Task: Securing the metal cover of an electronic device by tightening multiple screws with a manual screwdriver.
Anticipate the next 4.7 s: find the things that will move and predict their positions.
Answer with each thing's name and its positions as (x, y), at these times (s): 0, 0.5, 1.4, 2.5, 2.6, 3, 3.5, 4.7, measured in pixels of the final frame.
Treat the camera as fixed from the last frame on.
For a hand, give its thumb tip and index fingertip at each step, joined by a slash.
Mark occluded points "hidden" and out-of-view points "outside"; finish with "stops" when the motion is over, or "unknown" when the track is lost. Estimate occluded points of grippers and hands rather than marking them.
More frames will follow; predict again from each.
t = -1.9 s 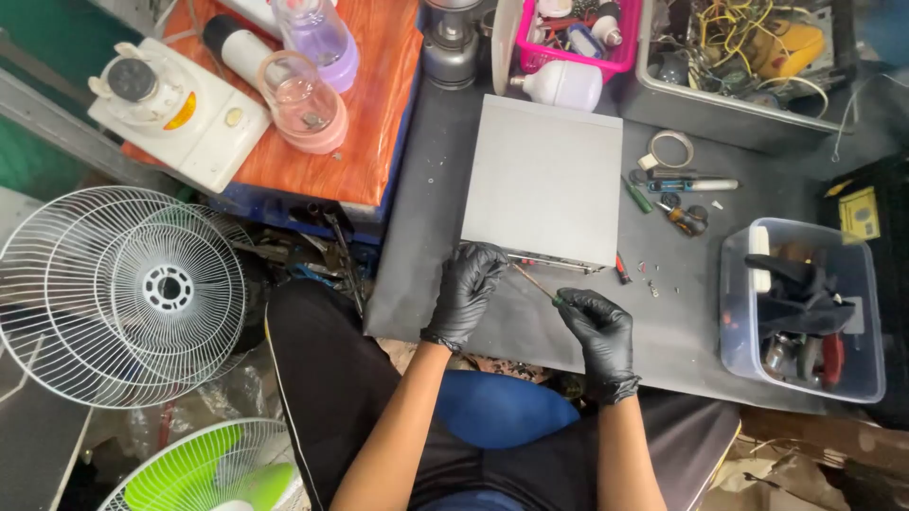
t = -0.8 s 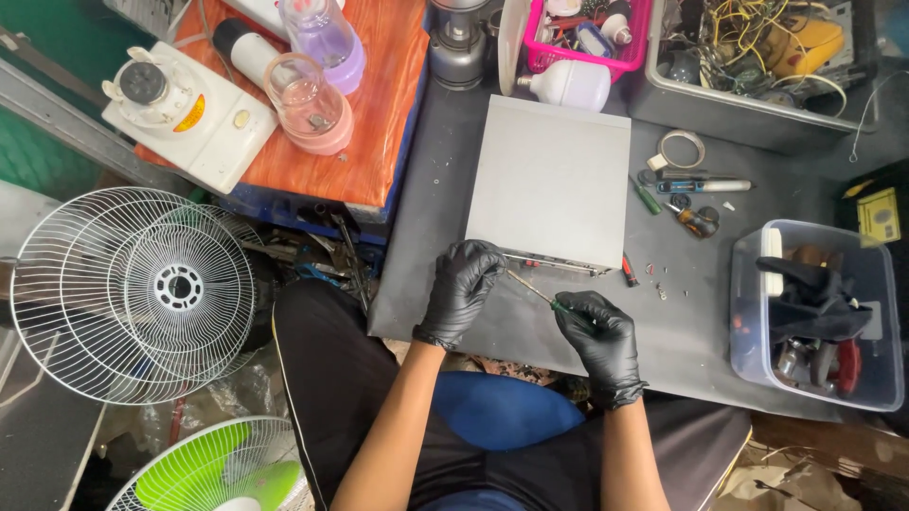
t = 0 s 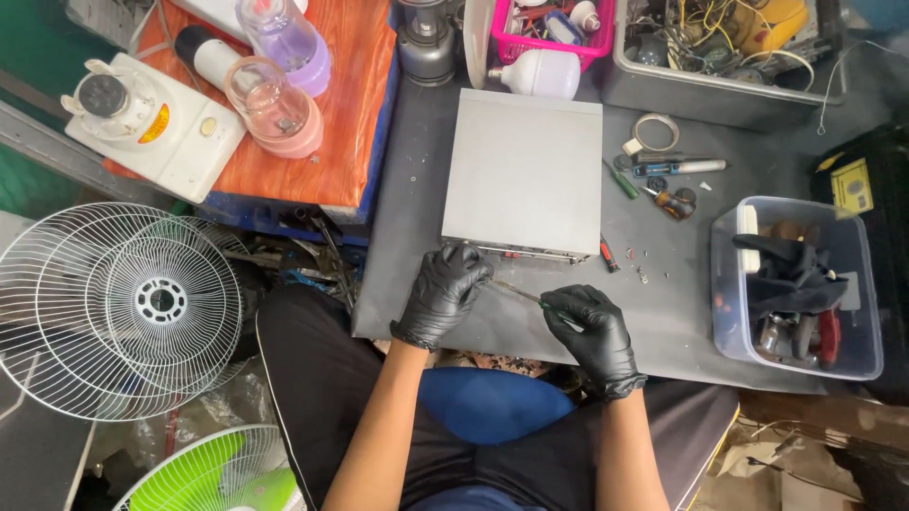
green-handled long screwdriver: (538, 301) (627, 270) (616, 271) hidden hidden hidden hidden hidden
left hand: (482, 281)/(485, 271) (491, 273)/(494, 268) (544, 281)/(545, 274) (555, 258)/(575, 219) stops
right hand: (542, 313)/(541, 298) (624, 279)/(634, 271) (562, 287)/(568, 279) (570, 262)/(578, 261) stops

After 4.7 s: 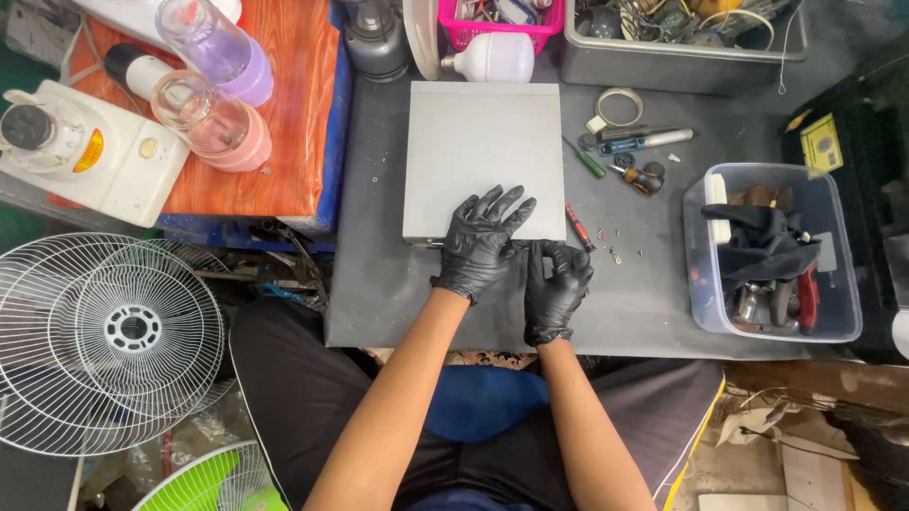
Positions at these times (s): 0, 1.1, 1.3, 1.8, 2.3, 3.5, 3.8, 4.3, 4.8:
green-handled long screwdriver: hidden hidden hidden hidden hidden (576, 263) (587, 274) (556, 299) (550, 293)
right hand: (537, 246)/(541, 250) (538, 247)/(538, 249) (539, 247)/(539, 251) (537, 247)/(538, 251) (538, 244)/(538, 251) (570, 268)/(576, 260) (592, 285)/(585, 279) (551, 309)/(554, 305) (548, 305)/(550, 301)

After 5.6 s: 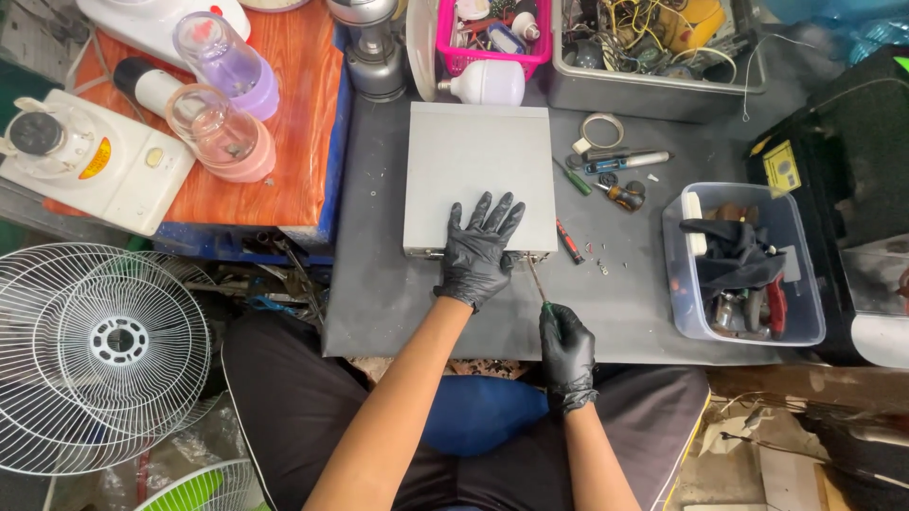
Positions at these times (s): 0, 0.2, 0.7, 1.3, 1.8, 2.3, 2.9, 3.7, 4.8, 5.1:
right hand: (543, 311)/(546, 304) (542, 312)/(545, 305) (543, 312)/(547, 306) (549, 306)/(556, 299) (553, 310)/(558, 299) (551, 309)/(558, 299) (519, 312)/(535, 305) (527, 305)/(523, 299) (531, 308)/(536, 299) (527, 302)/(531, 298)

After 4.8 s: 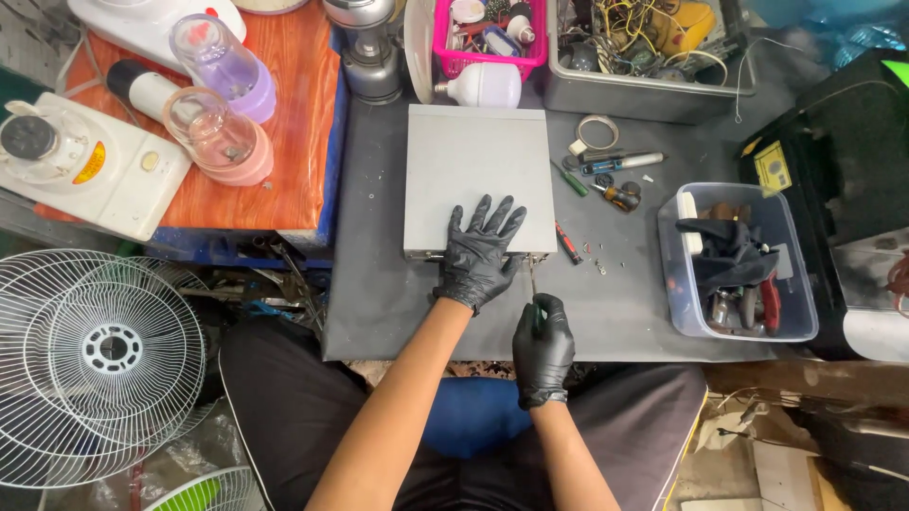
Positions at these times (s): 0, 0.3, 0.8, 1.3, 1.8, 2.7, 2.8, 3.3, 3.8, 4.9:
green-handled long screwdriver: (535, 298) (531, 294) (533, 297) (533, 297) (536, 294) (534, 293) (534, 290) (535, 291) (542, 290) (558, 269)
right hand: (533, 310)/(537, 300) (529, 303)/(533, 299) (532, 303)/(532, 297) (540, 301)/(534, 296) (536, 301)/(538, 299) (531, 301)/(532, 298) (529, 301)/(532, 298) (531, 297)/(535, 290) (547, 299)/(542, 291) (561, 289)/(558, 264)

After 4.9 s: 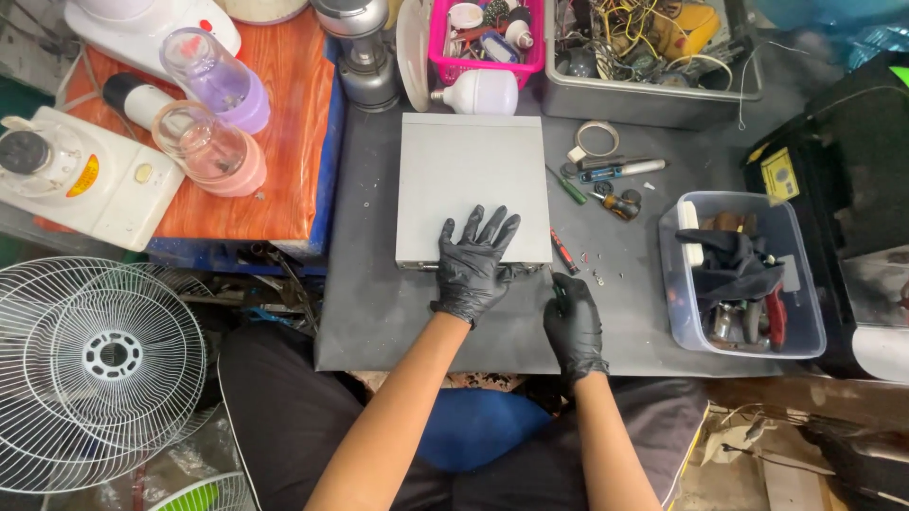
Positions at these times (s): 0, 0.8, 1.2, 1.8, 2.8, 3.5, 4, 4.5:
small metal screw: hidden hidden hidden hidden hidden (553, 238) (436, 270) (426, 279)
left hand: (518, 271)/(518, 220) (526, 270)/(520, 220) (523, 273)/(519, 217) (513, 272)/(518, 218) (515, 274)/(519, 219) (451, 260)/(453, 225) (409, 278)/(404, 244) (425, 282)/(420, 281)
right hand: (556, 299)/(554, 274) (621, 281)/(629, 270) (613, 273)/(617, 274) (574, 273)/(591, 257) (600, 251)/(601, 252) (555, 249)/(559, 234) (432, 279)/(438, 276) (420, 281)/(430, 281)

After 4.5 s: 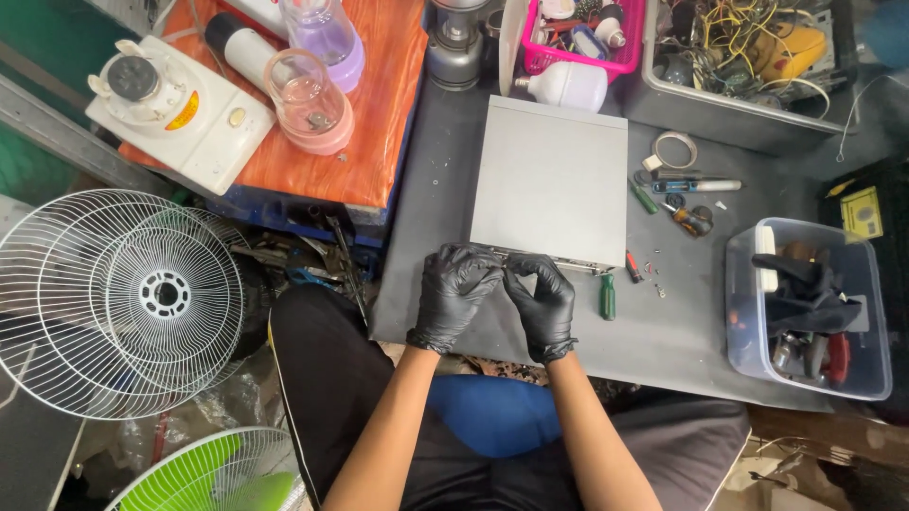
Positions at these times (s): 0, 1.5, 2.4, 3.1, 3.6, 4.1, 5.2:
green-handled long screwdriver: (606, 284) hidden (626, 272) (566, 299) (561, 301) (555, 302) (539, 298)
small metal screw: (503, 267) hidden hidden (509, 277) (509, 278) (499, 282) (485, 275)
left hand: (500, 269)/(496, 268) (519, 284)/(523, 289) (507, 273)/(509, 267) (507, 274)/(508, 267) (504, 276)/(505, 270) (498, 283)/(498, 271) (484, 280)/(490, 268)
right hand: (498, 267)/(510, 269) (588, 281)/(585, 284) (627, 291)/(635, 276) (579, 304)/(575, 295) (572, 312)/(567, 297) (565, 318)/(560, 306) (548, 311)/(547, 301)

